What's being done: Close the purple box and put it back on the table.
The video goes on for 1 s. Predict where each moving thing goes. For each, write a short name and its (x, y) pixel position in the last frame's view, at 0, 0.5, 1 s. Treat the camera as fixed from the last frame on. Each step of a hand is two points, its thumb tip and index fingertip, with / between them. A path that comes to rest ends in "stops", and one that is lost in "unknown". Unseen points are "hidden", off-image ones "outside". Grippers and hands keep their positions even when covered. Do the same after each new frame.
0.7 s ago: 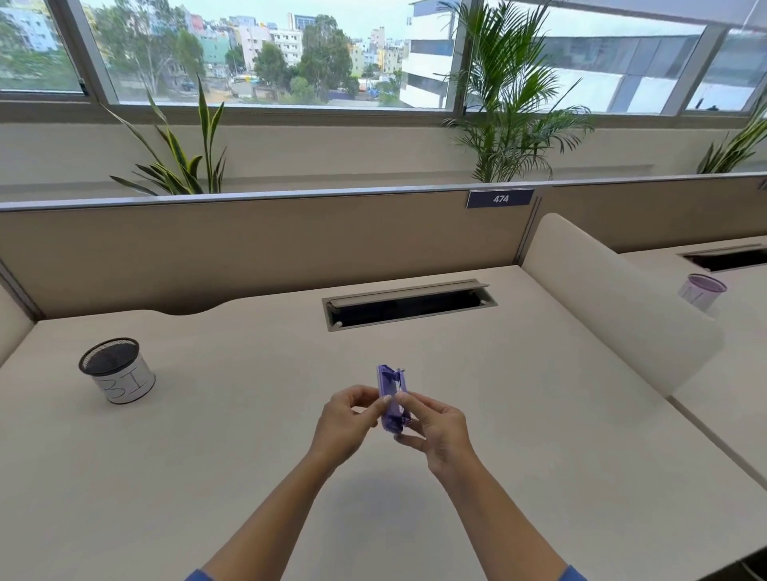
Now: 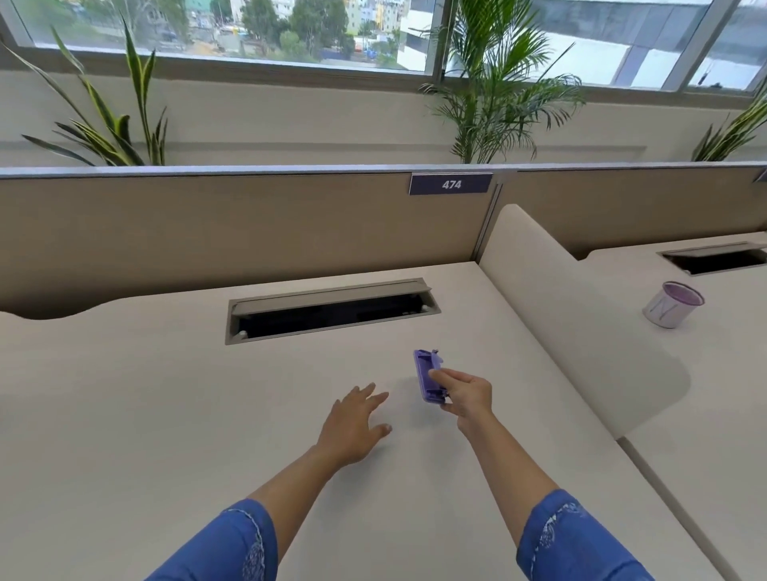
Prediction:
small purple box: (429, 376) (454, 346) (455, 339)
right hand: (426, 374)/(436, 374) (451, 347)/(460, 344) (455, 341)/(462, 344)

